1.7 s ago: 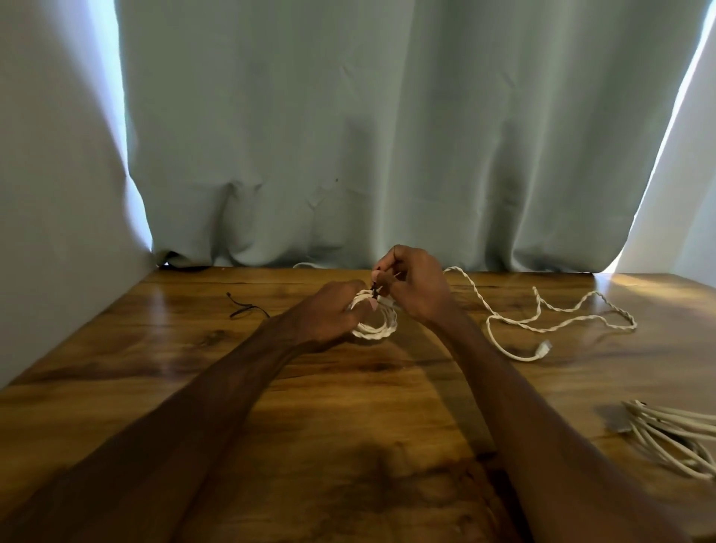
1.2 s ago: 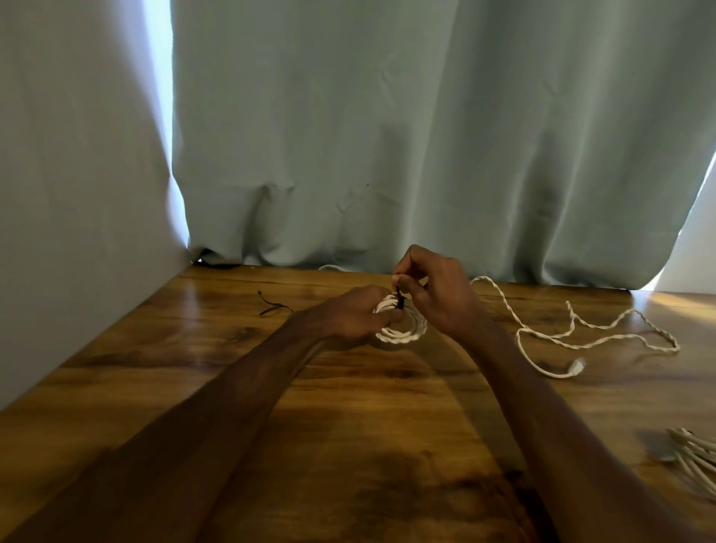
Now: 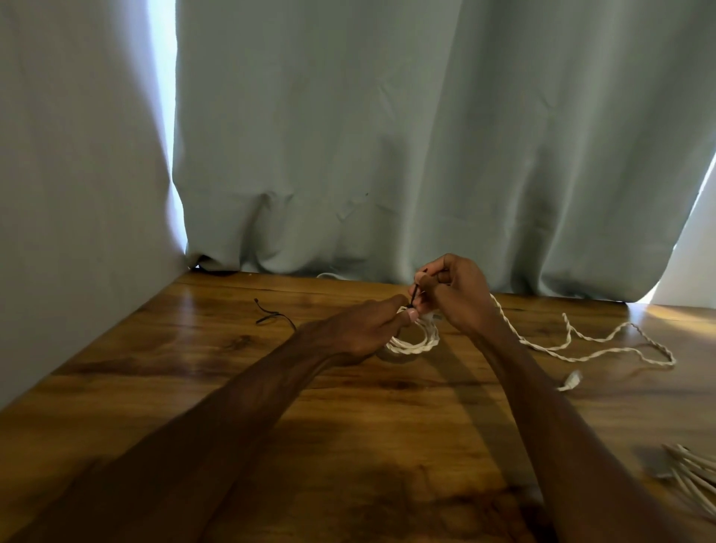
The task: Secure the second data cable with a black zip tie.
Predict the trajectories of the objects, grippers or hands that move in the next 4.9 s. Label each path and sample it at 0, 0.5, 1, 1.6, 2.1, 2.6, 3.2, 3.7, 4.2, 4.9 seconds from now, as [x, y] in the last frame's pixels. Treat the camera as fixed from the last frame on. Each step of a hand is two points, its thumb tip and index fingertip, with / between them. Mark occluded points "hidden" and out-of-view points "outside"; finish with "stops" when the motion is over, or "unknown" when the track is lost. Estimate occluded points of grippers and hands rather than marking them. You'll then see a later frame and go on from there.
white twisted data cable: [413, 334] [410, 330] [397, 322] [400, 324] [401, 323] [394, 326] [398, 326] [411, 329] [410, 334] [410, 336]
black zip tie: [415, 293] [413, 287] [401, 283] [409, 286] [408, 285] [399, 289] [402, 294] [408, 294] [406, 298] [411, 301]
left hand: [420, 311]/[413, 322] [409, 298]/[414, 315] [396, 294]/[399, 307] [401, 297]/[396, 309] [404, 296]/[398, 309] [393, 300]/[392, 308] [400, 299]/[401, 303] [411, 303]/[414, 303] [413, 303]/[419, 301] [416, 306]/[421, 306]
right hand: [422, 275]/[422, 280] [423, 270]/[421, 272] [411, 272]/[406, 271] [422, 268]/[417, 277] [422, 267]/[417, 273] [410, 275]/[406, 279] [418, 293]/[413, 281] [417, 290]/[415, 278] [413, 295]/[413, 284] [417, 294]/[413, 284]

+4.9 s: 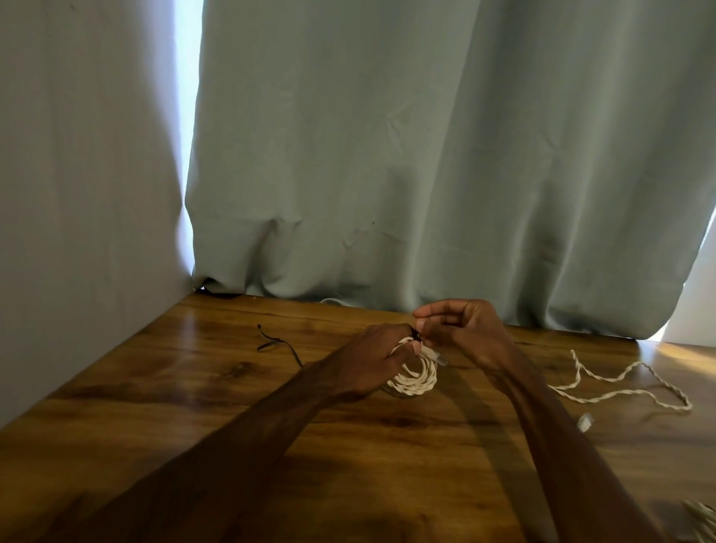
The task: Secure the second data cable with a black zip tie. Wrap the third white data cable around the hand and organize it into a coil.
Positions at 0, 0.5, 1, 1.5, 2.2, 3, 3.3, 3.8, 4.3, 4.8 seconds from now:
white twisted data cable: [414, 371] [412, 371] [408, 376] [408, 374] [401, 375] [401, 378] [400, 376] [395, 341] [406, 326] [469, 372]
black zip tie: [415, 334] [409, 334] [407, 336] [409, 335] [402, 336] [403, 339] [402, 338] [393, 320] [411, 305] [467, 348]
left hand: [420, 340]/[425, 339] [418, 339]/[421, 340] [413, 346]/[412, 350] [413, 342]/[413, 350] [407, 344]/[407, 352] [410, 348]/[405, 354] [408, 344]/[404, 352] [388, 303]/[395, 331] [381, 306]/[390, 330] [416, 343]/[425, 371]
right hand: [422, 327]/[418, 316] [417, 332]/[413, 319] [416, 343]/[412, 328] [419, 335]/[414, 323] [415, 338]/[410, 325] [411, 342]/[407, 331] [409, 342]/[405, 330] [406, 329]/[397, 329] [421, 322]/[412, 330] [489, 362]/[490, 367]

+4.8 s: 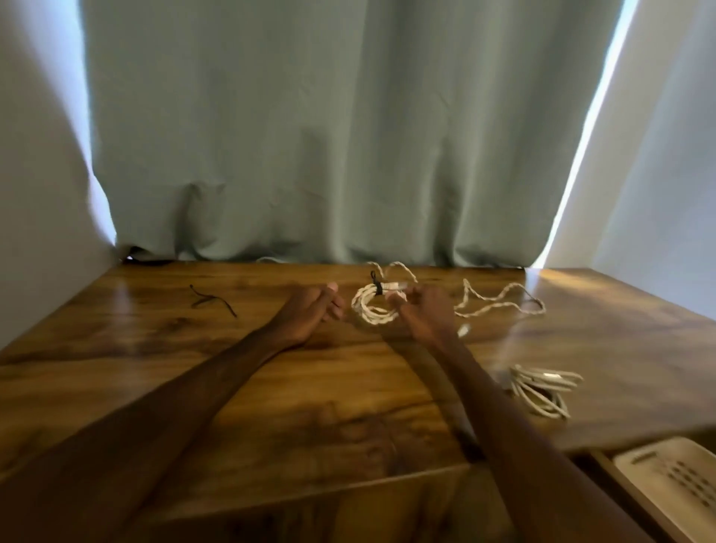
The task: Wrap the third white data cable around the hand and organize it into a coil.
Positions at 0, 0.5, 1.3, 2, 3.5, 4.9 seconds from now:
white twisted data cable: [378, 303] [530, 359] [523, 356] stops
black zip tie: [377, 284] [529, 339] [520, 342] stops
white twisted data cable: [475, 302] [475, 302] [475, 302] [399, 295] [350, 293] [377, 273]
left hand: [333, 284]/[343, 307] [386, 325]/[389, 331] [376, 325]/[382, 328] [313, 303]/[319, 299] [283, 284]/[268, 243] [261, 216]/[267, 237]
right hand: [390, 293]/[393, 297] [539, 343]/[565, 355] [500, 308]/[506, 311] [371, 312]/[384, 303] [317, 264]/[306, 272] [348, 271]/[360, 248]

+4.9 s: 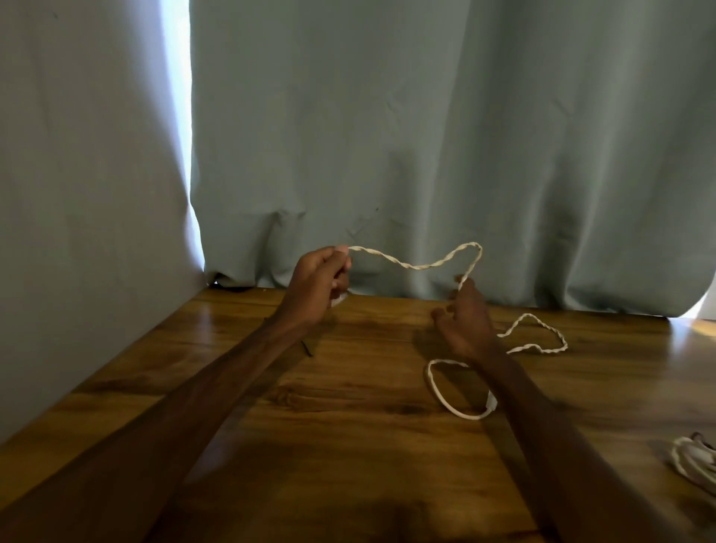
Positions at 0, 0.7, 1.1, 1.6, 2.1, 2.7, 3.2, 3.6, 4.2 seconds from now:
white twisted data cable: [475, 319] [486, 323] [513, 335] [497, 359] [479, 354] [489, 348] [489, 335] [460, 340] [459, 354]
left hand: [342, 247]/[348, 271] [372, 267]/[379, 293] [404, 286]/[399, 315] [383, 289]/[400, 277] [346, 287]/[350, 265] [345, 291]/[356, 282] [388, 285]/[381, 304] [376, 292]/[390, 283] [333, 280]/[321, 264]
right hand: [435, 312]/[450, 285] [381, 290]/[372, 264] [413, 287]/[402, 294] [373, 319]/[366, 332] [342, 337]/[350, 347] [358, 309]/[356, 307] [392, 297]/[385, 297] [359, 339]/[363, 343] [343, 331]/[360, 343]

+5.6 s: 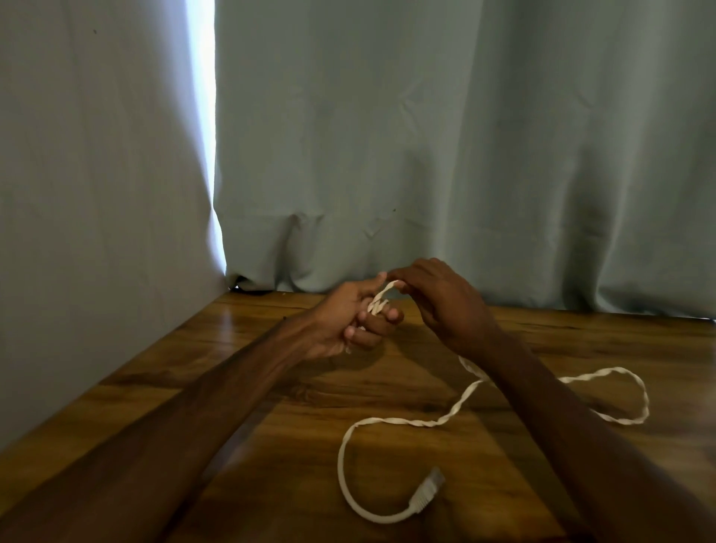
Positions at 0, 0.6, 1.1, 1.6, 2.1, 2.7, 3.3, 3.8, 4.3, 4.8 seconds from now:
white twisted data cable: [468, 389] [435, 400] [395, 378] [417, 363] [427, 382] [425, 386] [437, 373] [473, 360] [413, 336] [432, 321]
left hand: [390, 275]/[397, 311] [370, 278]/[378, 274] [363, 291]/[365, 277] [383, 270]/[406, 323] [417, 259]/[438, 260] [397, 280]/[412, 278] [401, 296]/[403, 299] [419, 289]/[413, 335] [419, 303]/[403, 312] [427, 280]/[411, 292]
right hand: [406, 284]/[391, 278] [357, 344]/[362, 356] [378, 316]/[389, 333] [399, 288]/[392, 293] [412, 329]/[417, 338] [407, 333]/[422, 345] [407, 319]/[407, 310] [414, 327]/[418, 312] [405, 319]/[394, 310] [433, 318]/[408, 304]

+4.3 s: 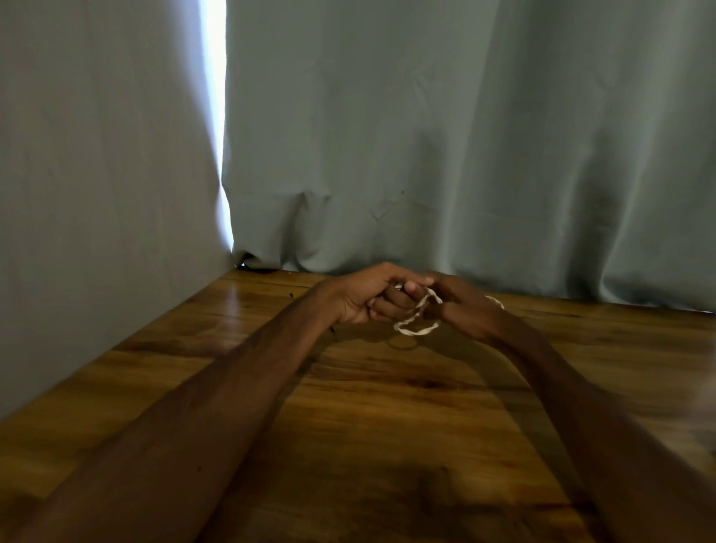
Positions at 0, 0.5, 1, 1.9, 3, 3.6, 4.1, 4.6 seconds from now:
white twisted data cable: [418, 315] [438, 300] [435, 290] [414, 334] [347, 328] [364, 321] [466, 315] [441, 308]
left hand: [426, 283]/[410, 290] [435, 260]/[419, 271] [427, 241]/[417, 269] [426, 277]/[419, 294] unknown
right hand: [411, 298]/[400, 290] [439, 298]/[415, 283] [448, 276]/[425, 284] [434, 296]/[417, 296] [310, 289]/[323, 276] [351, 287]/[357, 283] [479, 283]/[490, 298] [466, 328]/[449, 327]

